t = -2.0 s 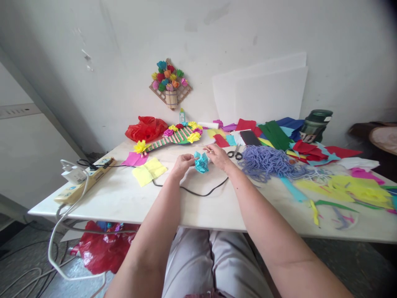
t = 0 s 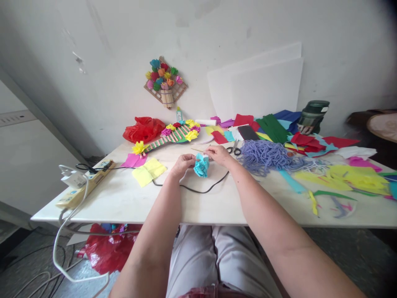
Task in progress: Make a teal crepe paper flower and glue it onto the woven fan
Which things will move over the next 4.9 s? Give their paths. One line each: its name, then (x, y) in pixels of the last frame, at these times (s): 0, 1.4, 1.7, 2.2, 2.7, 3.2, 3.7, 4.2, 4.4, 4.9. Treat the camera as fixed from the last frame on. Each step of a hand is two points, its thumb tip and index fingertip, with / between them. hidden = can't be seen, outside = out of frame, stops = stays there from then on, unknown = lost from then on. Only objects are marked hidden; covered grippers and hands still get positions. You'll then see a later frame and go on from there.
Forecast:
right hand: (204, 152)/(203, 156) (202, 159)/(198, 159) (203, 159)/(198, 158) (202, 158)/(196, 156) (201, 157)/(195, 155) (200, 157)/(194, 156) (201, 158)/(195, 156) (200, 158)/(194, 156) (200, 158)/(194, 156) (199, 156)/(198, 158)

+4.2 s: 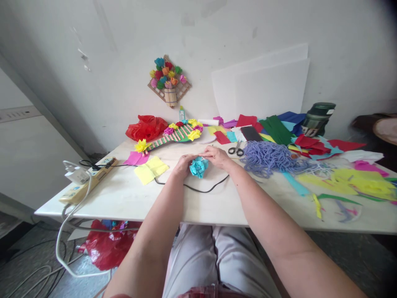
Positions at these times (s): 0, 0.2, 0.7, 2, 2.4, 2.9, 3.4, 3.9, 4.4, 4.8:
right hand: (203, 158)/(197, 155) (202, 157)/(197, 155) (201, 156)/(201, 158) (202, 158)/(200, 158) (202, 158)/(200, 158) (202, 157)/(201, 158) stops

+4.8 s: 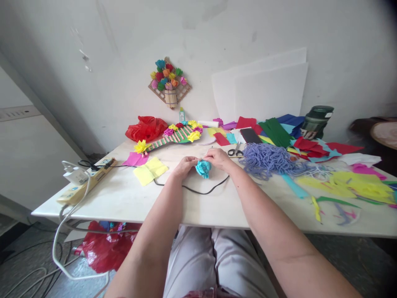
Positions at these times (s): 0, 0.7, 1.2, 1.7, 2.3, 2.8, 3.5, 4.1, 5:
left hand: (202, 162)/(199, 164) (203, 162)/(201, 163) (203, 162)/(200, 163) (202, 161)/(199, 163) (202, 162)/(200, 162) (202, 161)/(199, 163) (201, 162)/(200, 162) (201, 160)/(200, 162) (200, 157)/(201, 156)

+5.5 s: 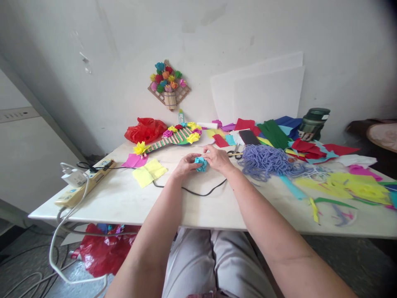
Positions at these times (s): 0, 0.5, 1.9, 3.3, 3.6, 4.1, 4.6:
teal crepe paper flower: (201, 164) (199, 163) (196, 160) (196, 158) stops
thin wooden skewer: (218, 154) (219, 156) (224, 155) (248, 168) stops
white hot glue gun with black cord: hidden hidden (207, 160) (207, 160) (211, 155) (220, 145) (220, 147)
left hand: (202, 165)/(200, 156) (201, 163)/(197, 157) (197, 160)/(194, 155) (197, 159)/(193, 153) (195, 158)/(192, 152) stops
right hand: (205, 157)/(201, 159) (204, 158)/(201, 156) (206, 155)/(205, 156) (215, 164)/(214, 156) (217, 158)/(218, 154) (216, 155)/(218, 156) (217, 159)/(221, 160)

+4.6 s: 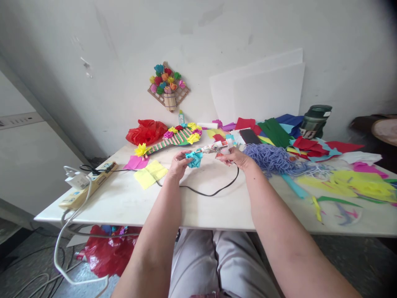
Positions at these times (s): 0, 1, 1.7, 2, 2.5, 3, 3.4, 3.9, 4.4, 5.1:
thin wooden skewer: (249, 167) (249, 167) (249, 167) (249, 167) (249, 167) (250, 167) (235, 154) (218, 154) stops
white hot glue gun with black cord: (219, 147) (213, 148) (214, 145) (218, 140) (205, 159) (208, 161) stops
right hand: (217, 159)/(222, 160) (212, 158)/(218, 158) (212, 154)/(213, 153) (214, 148)/(217, 150) (213, 163)/(209, 154) (228, 158)/(227, 156) (226, 151)/(224, 150) (212, 151)/(212, 153) stops

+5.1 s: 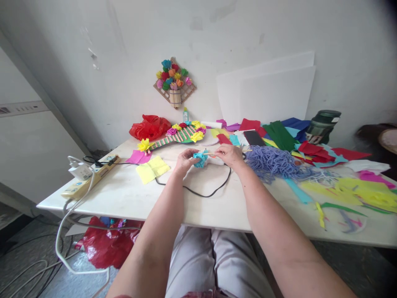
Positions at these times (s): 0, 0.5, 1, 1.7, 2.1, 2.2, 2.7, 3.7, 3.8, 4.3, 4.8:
thin wooden skewer: (222, 155) (223, 154) (227, 154) (228, 152) (227, 152) (228, 152) (228, 152) (222, 156) (222, 155) (212, 148) (213, 151)

